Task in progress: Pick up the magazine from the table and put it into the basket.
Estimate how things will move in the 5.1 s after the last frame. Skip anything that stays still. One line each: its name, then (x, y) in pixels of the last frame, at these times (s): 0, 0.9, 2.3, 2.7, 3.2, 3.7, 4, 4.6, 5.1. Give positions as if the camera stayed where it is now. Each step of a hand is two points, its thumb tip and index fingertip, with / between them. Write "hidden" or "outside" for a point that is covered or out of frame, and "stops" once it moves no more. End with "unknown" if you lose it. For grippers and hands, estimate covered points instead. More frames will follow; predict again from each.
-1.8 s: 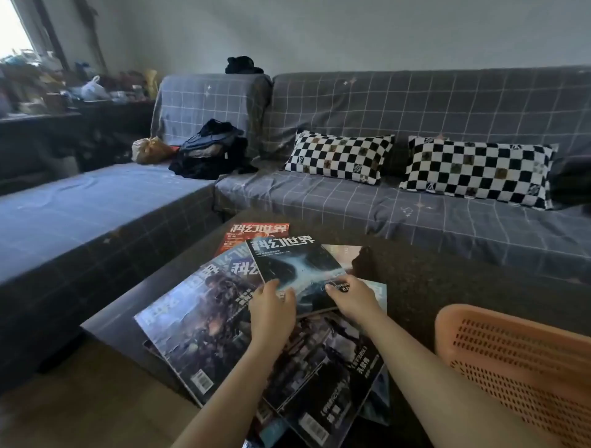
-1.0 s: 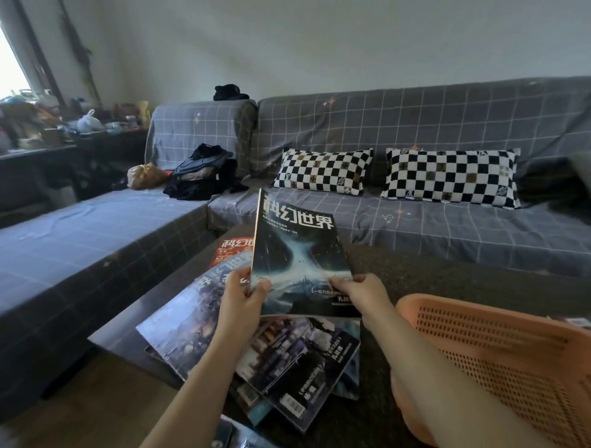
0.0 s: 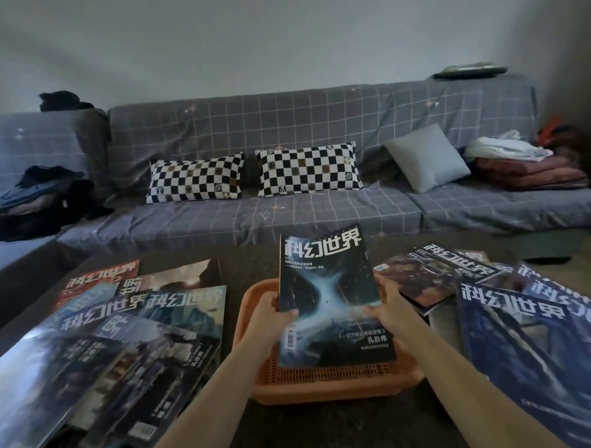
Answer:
dark magazine with blue light beam cover: (331, 297) (325, 311) (334, 300) (334, 300) (334, 300) (334, 300) (334, 300) (334, 300) hidden
dark purple magazine with robot battle cover: (42, 383) (42, 383) (52, 378) (53, 379) (96, 372) (137, 313) (204, 269) (330, 287) (329, 307)
left hand: (296, 314)/(288, 300) (292, 311)/(284, 303) (54, 409)/(35, 403) (54, 409)/(16, 414) (70, 409)/(40, 415) (97, 373)/(67, 360) (161, 330)/(138, 301) (295, 312)/(287, 295) (288, 331)/(278, 312)
right hand: (362, 316)/(365, 282) (353, 304)/(362, 296) (122, 358)/(132, 347) (106, 349)/(129, 347) (151, 354)/(165, 336) (191, 334)/(197, 317) (241, 305)/(246, 290) (359, 317)/(363, 287) (361, 336)/(366, 329)

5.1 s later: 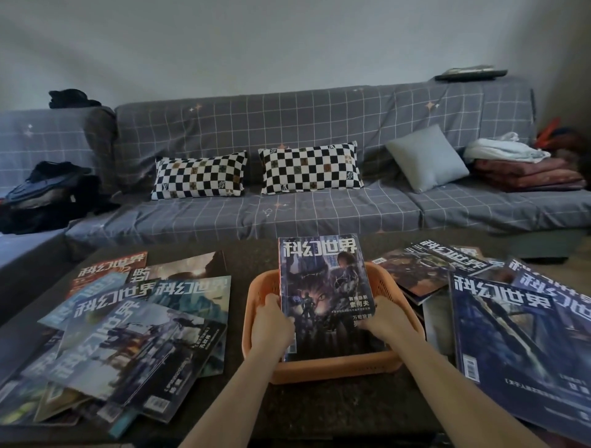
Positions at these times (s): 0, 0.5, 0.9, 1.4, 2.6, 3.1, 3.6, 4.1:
magazine with futuristic city tower cover: (129, 354) (129, 354) (129, 354) (129, 354) (125, 371) (111, 371) (170, 324) (312, 291)
left hand: (289, 316)/(280, 299) (290, 310)/(293, 307) (287, 297)/(287, 284) (202, 305)/(196, 286) (107, 381)/(79, 378) (99, 386)/(80, 364) (137, 331)/(126, 310) (276, 292)/(270, 284)
right hand: (357, 321)/(362, 315) (359, 310)/(361, 311) (356, 295)/(354, 290) (250, 292)/(253, 276) (165, 348)/(209, 316) (163, 350)/(201, 333) (216, 297)/(239, 290) (337, 285)/(354, 275)

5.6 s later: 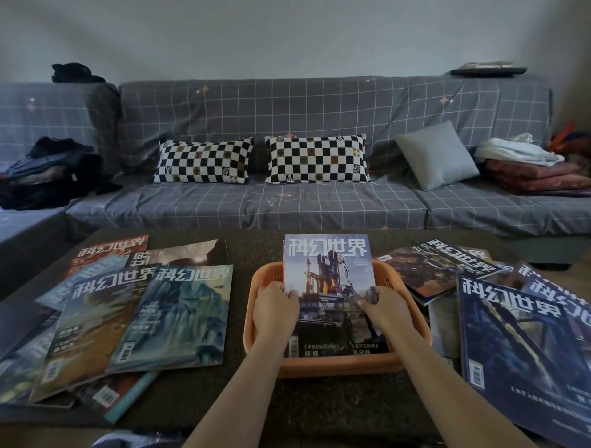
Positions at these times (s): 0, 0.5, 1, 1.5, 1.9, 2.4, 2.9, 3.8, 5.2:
magazine with teal mountain cover: (180, 314) (180, 314) (180, 314) (168, 315) (138, 301) (217, 268) (332, 284) (332, 296) (349, 290)
left hand: (290, 287)/(287, 288) (238, 276)/(238, 265) (153, 314)/(157, 309) (151, 315)/(143, 320) (101, 312)/(95, 308) (168, 280)/(164, 274) (291, 282)/(289, 280) (294, 298)/(294, 304) (125, 321)/(127, 315)
right hand: (358, 296)/(362, 301) (295, 275)/(306, 257) (177, 312)/(200, 295) (195, 318)/(220, 303) (180, 312)/(203, 302) (259, 270)/(274, 267) (361, 287)/(368, 276) (361, 301)/(365, 299) (168, 309)/(170, 295)

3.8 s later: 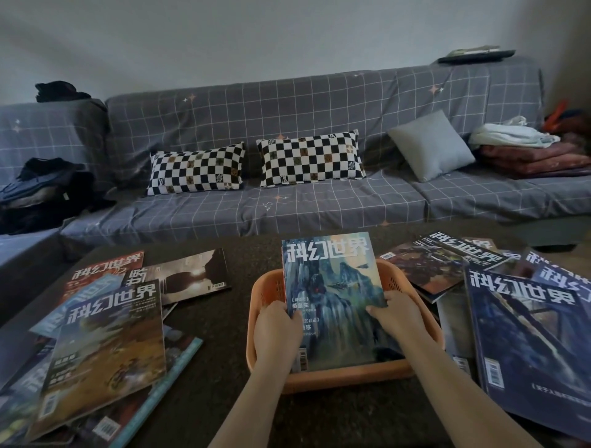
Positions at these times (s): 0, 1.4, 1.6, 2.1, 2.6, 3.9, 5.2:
magazine with teal mountain cover: (337, 300) (354, 293) (354, 293) (354, 293) (354, 293) hidden hidden
magazine with orange desert cover: (106, 351) (106, 351) (106, 351) (114, 349) (115, 345) (340, 290) (334, 298)
left hand: (297, 307)/(298, 314) (120, 348)/(123, 341) (96, 362)/(99, 354) (73, 376)/(50, 372) (60, 383)/(47, 380) (308, 307)/(295, 299) (284, 307)/(269, 283)
right hand: (368, 304)/(371, 302) (165, 332)/(166, 316) (150, 345)/(153, 334) (152, 350)/(174, 335) (165, 351)/(181, 343) (381, 300)/(386, 290) (345, 300)/(352, 279)

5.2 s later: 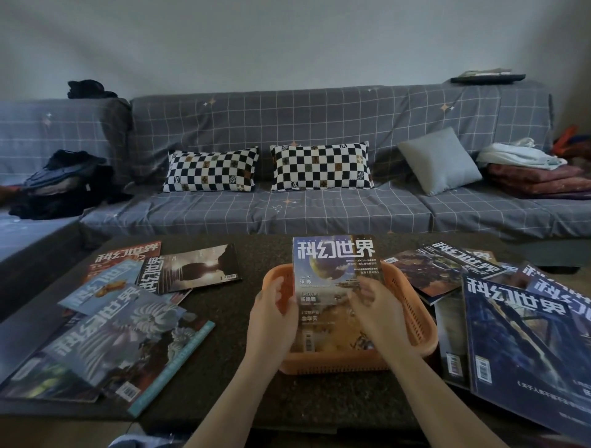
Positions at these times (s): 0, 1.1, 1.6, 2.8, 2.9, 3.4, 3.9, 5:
magazine with white spiral shell cover: (129, 346) (127, 345) (140, 347) (333, 275) (341, 278) (343, 290) (340, 296) (357, 282)
left hand: (292, 294)/(280, 272) (127, 354)/(112, 344) (112, 364)/(102, 346) (296, 270)/(296, 269) (308, 274)/(308, 274) (313, 289)/(307, 276) (304, 292)/(303, 294) (191, 286)/(184, 273)
right hand: (348, 293)/(355, 274) (173, 328)/(188, 310) (174, 324)/(183, 314) (370, 276)/(377, 264) (376, 282)/(387, 268) (378, 304)/(387, 284) (374, 307)/(383, 303) (224, 272)/(229, 256)

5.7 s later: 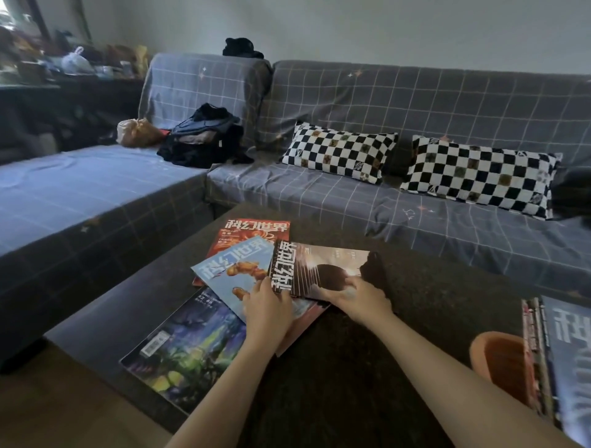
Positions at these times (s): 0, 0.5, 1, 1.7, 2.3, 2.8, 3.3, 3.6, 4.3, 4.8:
brown magazine with dark silhouette cover: (328, 272) (324, 275) (328, 299) (517, 392) outside outside outside outside outside outside
left hand: (283, 286)/(269, 277) (285, 272)/(266, 271) (313, 302)/(290, 285) (432, 302)/(426, 257) outside outside outside/(590, 413) outside outside/(573, 392) (552, 405)/(530, 357)
right hand: (312, 283)/(342, 281) (328, 293)/(360, 288) (339, 330)/(345, 329) outside/(524, 343) outside outside outside outside outside outside

